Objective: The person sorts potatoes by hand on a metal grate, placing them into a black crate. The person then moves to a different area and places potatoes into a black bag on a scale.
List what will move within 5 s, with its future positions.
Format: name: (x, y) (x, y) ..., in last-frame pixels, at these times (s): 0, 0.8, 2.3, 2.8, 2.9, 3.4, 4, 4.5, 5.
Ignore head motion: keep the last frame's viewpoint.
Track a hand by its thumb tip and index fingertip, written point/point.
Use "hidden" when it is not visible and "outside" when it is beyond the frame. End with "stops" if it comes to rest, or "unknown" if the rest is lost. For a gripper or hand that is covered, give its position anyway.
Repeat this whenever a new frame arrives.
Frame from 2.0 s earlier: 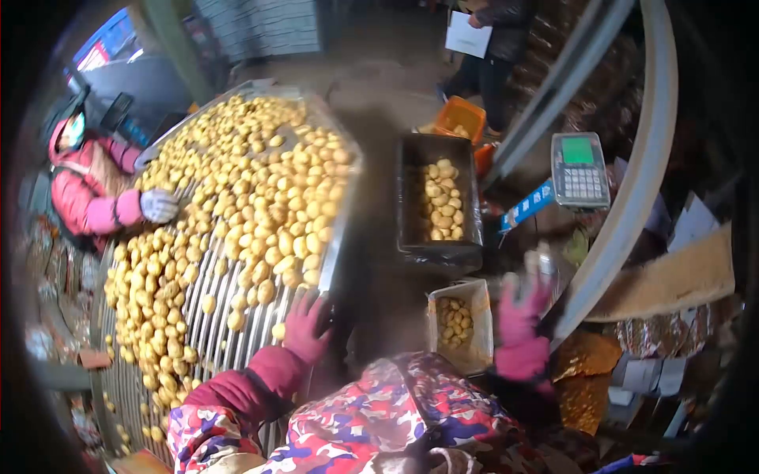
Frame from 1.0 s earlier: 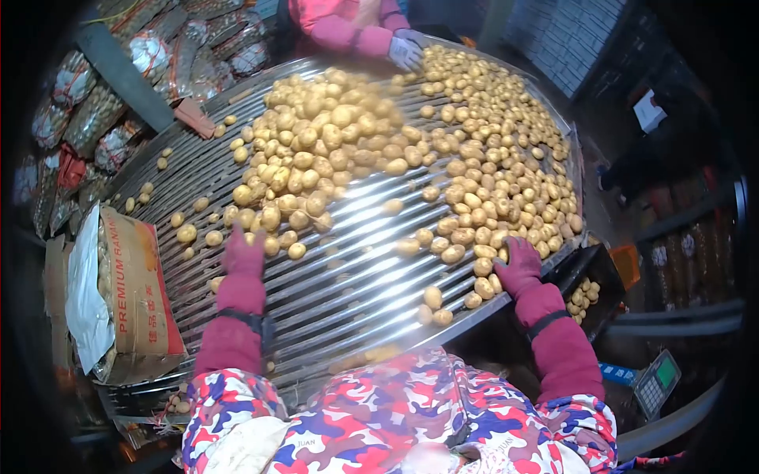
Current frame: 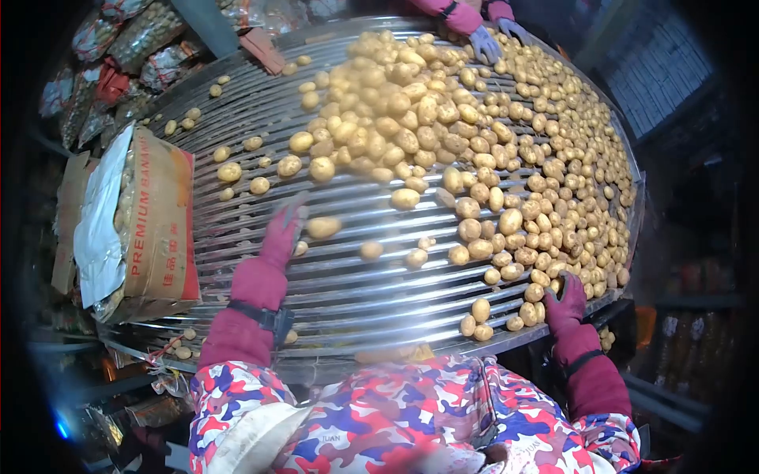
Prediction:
oval yellow potato: hidden hidden hidden hidden hidden (597, 196) hidden hidden (549, 297)
left hand: (298, 219)/(293, 202) (336, 134)/(321, 120) (472, 253)/(486, 226) (392, 258)/(396, 229) (389, 256)/(393, 230) (388, 250)/(387, 222) (374, 248)/(363, 219) (385, 240)/(373, 212) (501, 221)/(489, 200)
right hand: (548, 293)/(563, 273) (547, 292)/(563, 275) (569, 291)/(571, 273) (514, 191)/(506, 178) (517, 197)/(510, 179) (609, 194)/(595, 186) (501, 256)/(494, 233) (538, 301)/(531, 271) (538, 302)/(535, 271)

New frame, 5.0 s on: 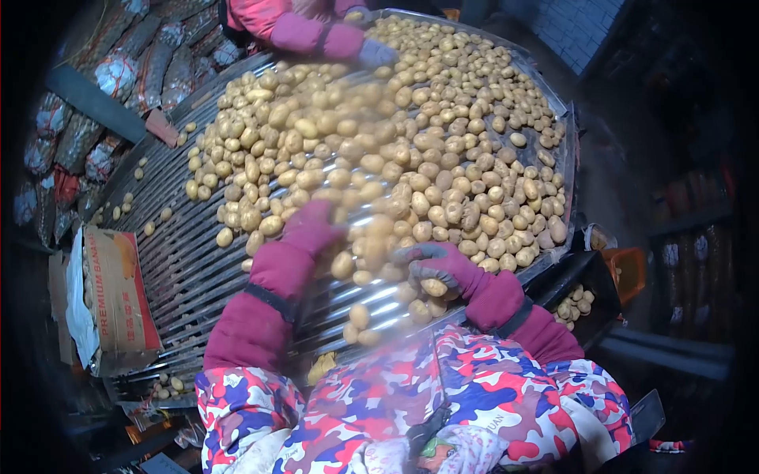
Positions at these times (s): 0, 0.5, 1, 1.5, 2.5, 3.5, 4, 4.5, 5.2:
oval yellow potato: (434, 287) (443, 262) (442, 259) (442, 257) (443, 258) (451, 247) stops
left hand: (342, 223)/(333, 204) (341, 263)/(333, 252) (407, 165)/(396, 136) (355, 140)/(343, 111) (437, 152)/(440, 145) (360, 116)/(361, 106) (368, 187)/(379, 169) (325, 114)/(320, 106) (348, 163)/(371, 146)
right hand: (421, 295)/(406, 263) (435, 237)/(415, 239) (428, 240)/(411, 235) (434, 231)/(412, 231) (429, 245)/(412, 245) (438, 218)/(416, 214) (420, 246)/(406, 222) (431, 230)/(411, 225) (449, 222)/(423, 214)

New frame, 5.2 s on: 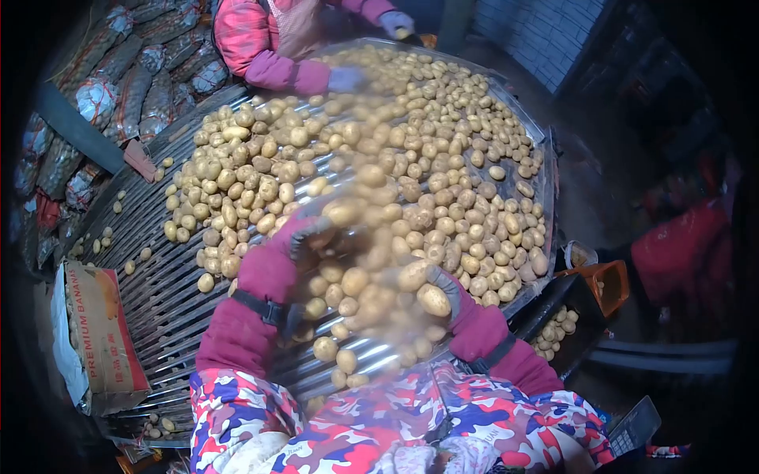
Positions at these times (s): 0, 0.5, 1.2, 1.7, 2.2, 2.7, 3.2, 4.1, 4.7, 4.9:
oval yellow potato: (434, 300) (450, 311) (524, 318) (552, 344) hidden hidden hidden hidden hidden hidden
oblong yellow potato: (414, 275) (440, 280) (525, 290) hidden hidden hidden hidden hidden hidden hidden
yellow potato: (342, 212) (408, 269) (396, 292) (407, 292) (412, 300) (444, 307) (557, 324) hidden hidden hidden
left hand: (329, 220)/(351, 196) (412, 288)/(423, 252) (416, 273)/(420, 257) (433, 265)/(438, 253) (437, 277)/(439, 264) (434, 290)/(441, 274) (415, 265)/(432, 264) (304, 260)/(299, 236) (405, 287)/(420, 252) (404, 290)/(420, 251)
right hand: (434, 281)/(407, 271) (449, 289)/(430, 274) (541, 289)/(518, 280) (564, 331)/(559, 330) (583, 303)/(578, 287) (441, 327)/(455, 290) (551, 332)/(559, 312) (456, 300)/(460, 280) stops

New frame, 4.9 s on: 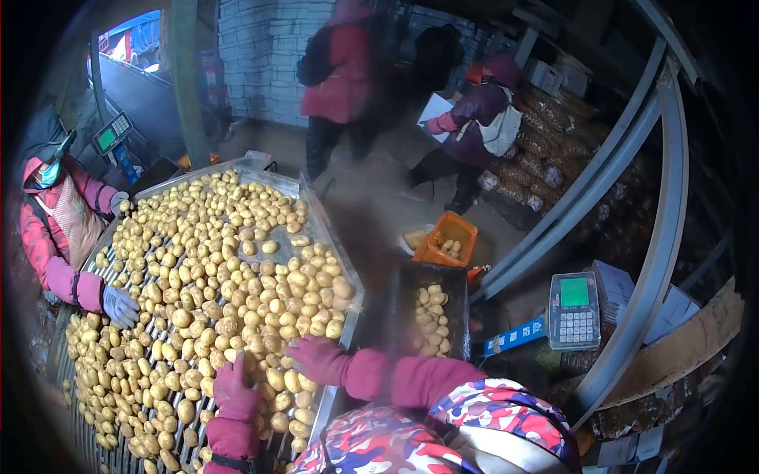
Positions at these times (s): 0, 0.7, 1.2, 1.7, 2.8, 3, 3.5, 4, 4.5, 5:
left hand: (256, 386)/(241, 352) (256, 383)/(241, 352) (176, 426)/(160, 413) (170, 431)/(155, 422) (171, 431)/(155, 422) (170, 431)/(154, 422) (170, 430)/(154, 421) (171, 429)/(156, 421) (175, 425)/(159, 415) (176, 426)/(160, 415)
right hand: (298, 368)/(288, 351) (297, 365)/(290, 349) (299, 367)/(288, 355) (232, 338)/(220, 336) (270, 330)/(254, 312) (287, 347)/(273, 331) (279, 372)/(265, 358) (261, 357)/(260, 358) (269, 365)/(269, 362) (272, 373)/(273, 370)

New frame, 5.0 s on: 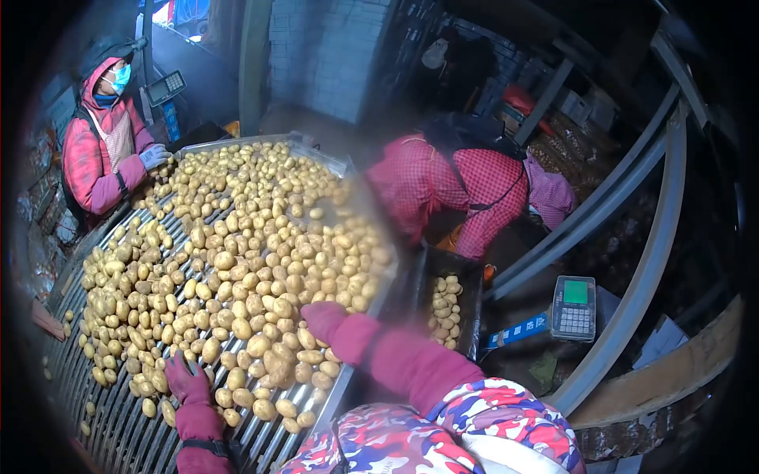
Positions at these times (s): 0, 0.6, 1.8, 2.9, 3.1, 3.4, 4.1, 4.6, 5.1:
left hand: (193, 365)/(178, 352) (266, 374)/(250, 326) (357, 385)/(352, 342) (332, 397)/(331, 376) (311, 397)/(311, 374) (240, 384)/(226, 365) stops
right hand: (307, 321)/(307, 319) (308, 330)/(305, 311) (348, 373)/(334, 366) (418, 375)/(416, 371) (390, 340)/(387, 330) (343, 299)/(340, 283) (313, 278)/(307, 260) (260, 271)/(255, 257) (307, 263)/(308, 257)

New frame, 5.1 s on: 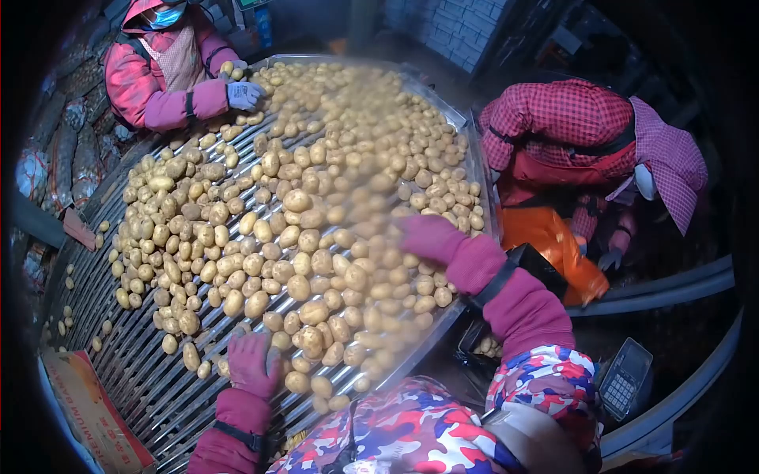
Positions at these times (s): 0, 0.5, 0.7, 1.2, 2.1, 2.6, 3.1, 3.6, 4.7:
small blemished potato: hidden hidden hidden (409, 190) hidden hidden hidden (504, 304) hidden
right hand: (400, 232)/(402, 223) (391, 177)/(397, 166) (382, 194)/(385, 182) (404, 181)/(397, 176) (374, 164)/(375, 158) (376, 185)/(374, 177) (478, 221)/(469, 216) (508, 285)/(503, 271) (530, 287)/(527, 274)

